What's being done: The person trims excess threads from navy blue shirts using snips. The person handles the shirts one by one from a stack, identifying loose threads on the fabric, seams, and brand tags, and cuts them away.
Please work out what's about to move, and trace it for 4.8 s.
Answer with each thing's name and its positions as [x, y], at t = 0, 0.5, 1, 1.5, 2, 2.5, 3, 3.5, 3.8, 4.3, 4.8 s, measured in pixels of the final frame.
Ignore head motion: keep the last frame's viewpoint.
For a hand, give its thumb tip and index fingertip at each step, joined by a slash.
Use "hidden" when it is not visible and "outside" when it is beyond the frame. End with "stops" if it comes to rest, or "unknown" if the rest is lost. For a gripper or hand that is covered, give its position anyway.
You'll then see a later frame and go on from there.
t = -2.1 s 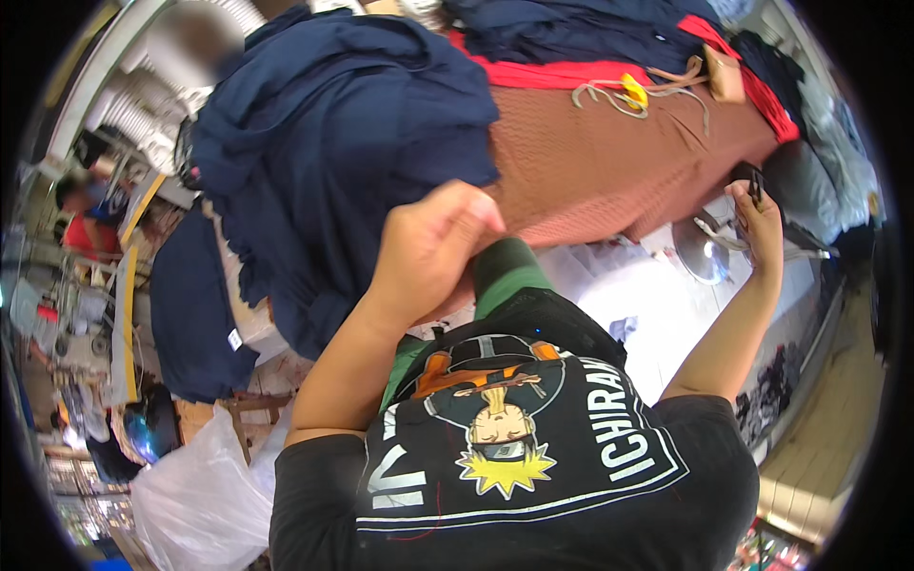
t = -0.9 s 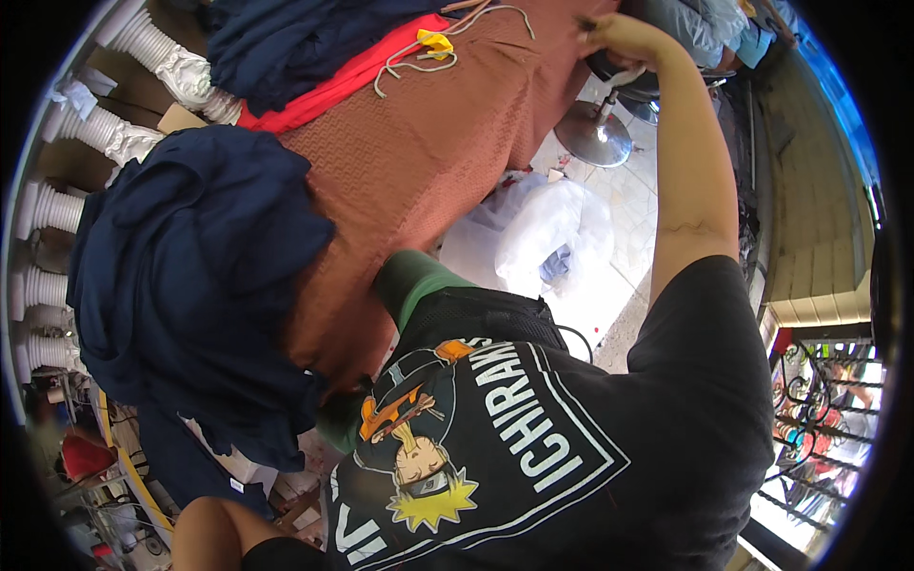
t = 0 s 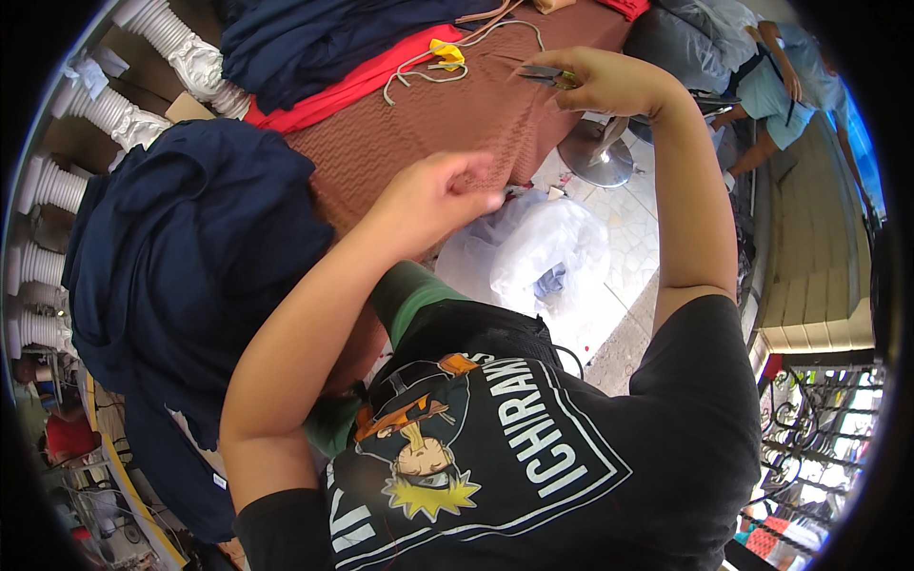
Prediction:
thread snips: [547, 76] [506, 65] [449, 28] [468, 30] [451, 26] [475, 49] [276, 69] outside hidden [194, 129] [171, 220]
navy blue shirt: [188, 250] [188, 250] [188, 250] [188, 250] [188, 250] [188, 250] [188, 250] [139, 288] [145, 258] [207, 298] [204, 304]
left hand: [495, 200]/[485, 170] [662, 330]/[666, 274] [617, 262]/[622, 241] [530, 272]/[528, 265] [600, 271]/[595, 260] [678, 467]/[727, 433] [479, 486]/[507, 444] unknown
right hand: [564, 99]/[519, 69] [517, 91]/[489, 66] [457, 57]/[444, 44] [464, 57]/[458, 43] [456, 57]/[450, 45] [487, 54]/[461, 43] [275, 89]/[263, 93] [128, 83]/[134, 82] outside [176, 168]/[177, 165] [160, 255]/[169, 249]

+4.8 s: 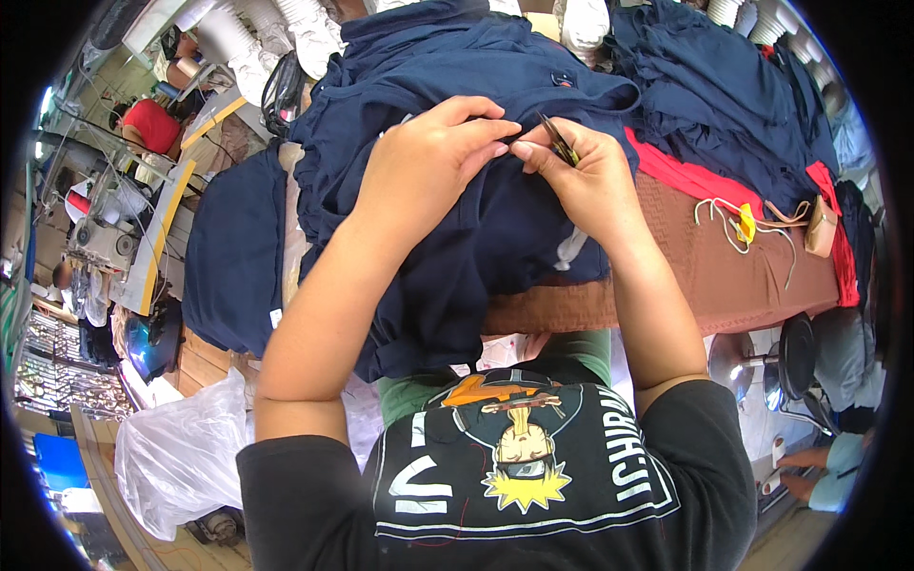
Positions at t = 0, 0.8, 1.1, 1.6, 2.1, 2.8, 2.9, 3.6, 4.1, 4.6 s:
thread snips: [560, 143] [564, 164] [554, 163] [562, 165] [595, 196] [561, 181] [561, 178] [575, 181] [561, 175] [625, 200]
navy blue shirt: [464, 207] [463, 216] [462, 217] [468, 218] [466, 223] [479, 227] [480, 226] [480, 227] [483, 229] [497, 245]
left hand: [493, 149]/[508, 120] [512, 139]/[498, 142] [513, 141]/[500, 142] [516, 144]/[503, 141] [417, 141]/[413, 200] [503, 150]/[499, 149] [500, 141]/[499, 151] [514, 145]/[511, 150] [523, 152]/[516, 147] [491, 218]/[485, 195]
right hand: [517, 150]/[522, 153] [557, 172]/[556, 157] [546, 172]/[549, 156] [554, 175]/[555, 160] [545, 199]/[557, 189] [523, 187]/[521, 188] [526, 184]/[526, 185] [550, 191]/[569, 164] [544, 182]/[562, 167] [582, 210]/[587, 171]

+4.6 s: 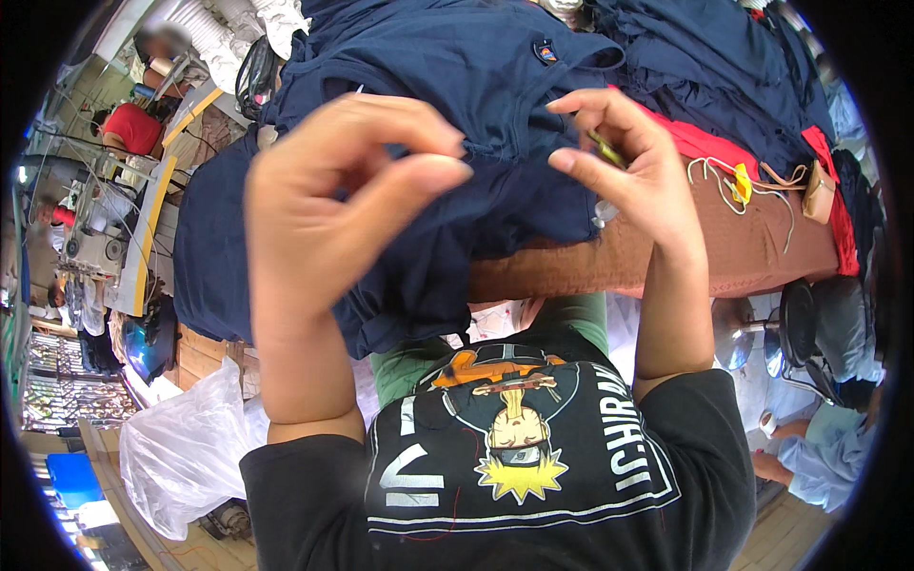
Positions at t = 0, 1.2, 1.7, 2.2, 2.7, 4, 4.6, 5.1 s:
thread snips: [603, 147] [541, 155] [538, 150] [549, 150] [533, 157] [555, 178] [554, 161] [545, 162]
navy blue shirt: [454, 200] [466, 197] [495, 195] [480, 199] [466, 203] [467, 205] [476, 211] [467, 219]
left hand: [443, 170]/[436, 147] [478, 136]/[480, 128] [485, 150]/[489, 140] [489, 147]/[487, 138] [487, 142]/[488, 136] [477, 150]/[475, 142] [486, 152]/[485, 150] [477, 151]/[476, 135]
right hand: [556, 161]/[558, 118] [507, 164]/[511, 139] [516, 144]/[509, 147] [517, 157]/[538, 126] [525, 163]/[533, 150] [529, 191]/[535, 159] [528, 166]/[522, 148] [515, 164]/[512, 151]

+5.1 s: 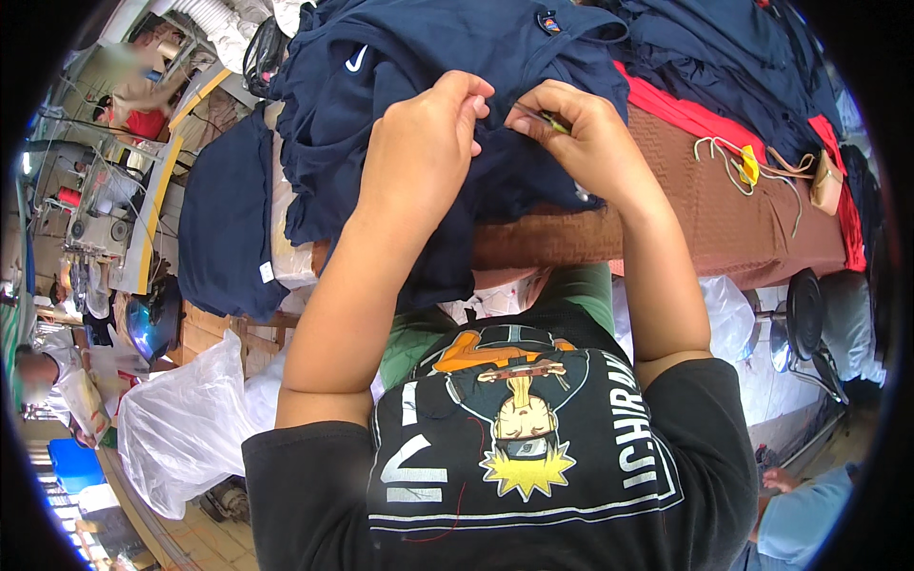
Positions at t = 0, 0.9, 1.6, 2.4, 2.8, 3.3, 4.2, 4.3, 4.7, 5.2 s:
thread snips: [550, 121] [554, 129] [567, 121] [585, 130] [591, 145] [578, 129] [567, 149] [569, 150] [576, 152] [572, 158]
navy blue shirt: [471, 168] [479, 189] [484, 150] [484, 150] [503, 155] [508, 168] [482, 169] [481, 171] [485, 147] [492, 164]
left hand: [482, 105]/[482, 92] [505, 141]/[500, 134] [428, 222]/[407, 259] [502, 155]/[512, 133] [491, 120]/[485, 116] [470, 197]/[456, 213] [487, 119]/[482, 112] [483, 108]/[480, 110] [504, 144]/[495, 110] [489, 119]/[486, 123]
right hand: [520, 122]/[518, 110] [533, 137]/[533, 109] [553, 131]/[556, 108] [545, 122]/[553, 113] [553, 147]/[565, 124] [556, 129]/[569, 114] [536, 151]/[537, 130] [538, 151]/[539, 128] [539, 148]/[543, 130] [538, 160]/[542, 138]

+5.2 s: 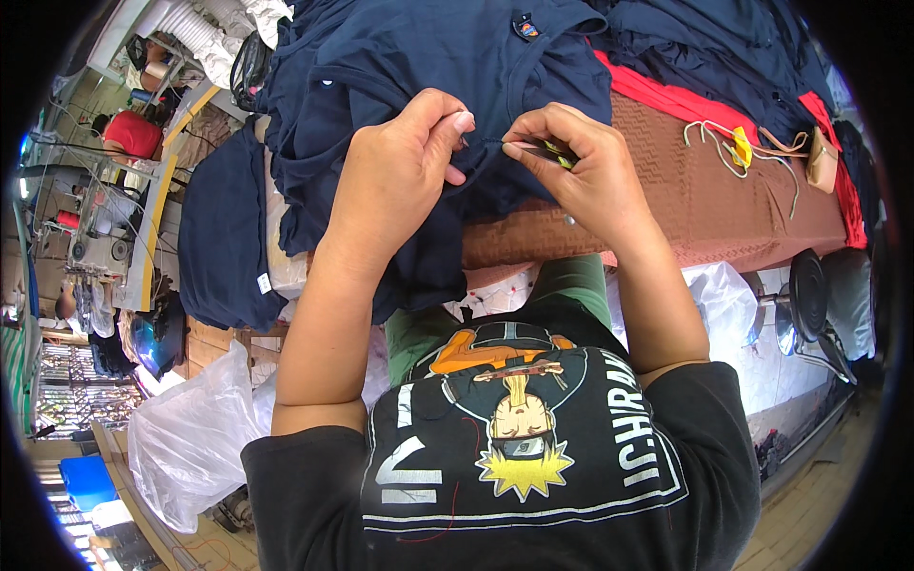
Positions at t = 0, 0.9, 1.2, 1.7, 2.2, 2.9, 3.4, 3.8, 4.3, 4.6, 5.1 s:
thread snips: [551, 151] [522, 138] [525, 116] [542, 126] [530, 135] [575, 110] [543, 154] [563, 145] [544, 18] outside outside
navy blue shirt: [468, 164] [457, 188] [452, 187] [450, 187] [457, 188] [439, 157] [421, 151] [423, 161] [376, 110] [373, 93] [373, 93]
left hand: [463, 119]/[462, 124] [459, 104]/[452, 111] [463, 113]/[464, 115] [467, 116]/[466, 121] [476, 116]/[474, 119] [327, 208]/[390, 221] [490, 191]/[467, 185] [417, 379]/[445, 282] [325, 38]/outside [317, 22]/[352, 19] [524, 87]/[494, 19]
right hand: [517, 156]/[519, 134] [494, 152]/[503, 124] [483, 119]/[488, 119] [522, 142]/[528, 116] [507, 147]/[516, 128] [553, 121]/[555, 99] [496, 162]/[504, 153] [512, 149]/[519, 142] [460, 56]/[458, 28] outside outside

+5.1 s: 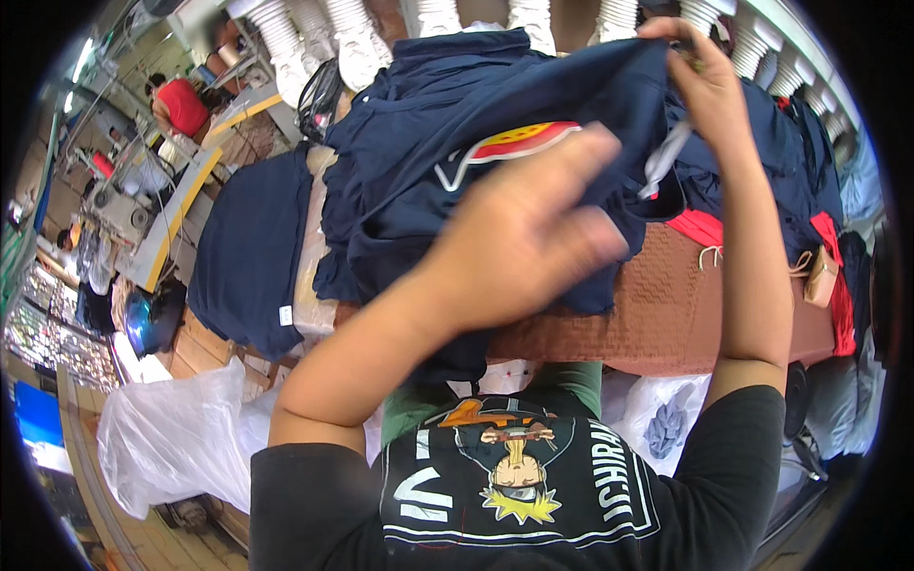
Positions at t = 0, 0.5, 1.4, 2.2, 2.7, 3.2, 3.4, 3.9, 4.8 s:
thread snips: [688, 57] [655, 135] [639, 152] [698, 245] [649, 230] [643, 234] [644, 223] [661, 247] [718, 119]
navy blue shirt: [457, 178] [482, 203] [525, 250] [523, 256] [532, 260] [531, 263] [530, 267] [524, 276] [482, 223]
left hand: [611, 240]/[597, 164] [642, 189]/[594, 122] [583, 193]/[585, 181] [566, 217]/[577, 201] [566, 218]/[581, 206] [565, 222]/[582, 215] [563, 224]/[581, 219] [571, 225]/[586, 208] [450, 194]/[439, 180]
right hand: [662, 53]/[647, 34] [629, 138]/[617, 110] [597, 152]/[590, 145] [637, 251]/[646, 224] [631, 249]/[633, 208] [632, 246]/[635, 211] [628, 238]/[632, 202] [612, 234]/[616, 205] [693, 118]/[686, 92]

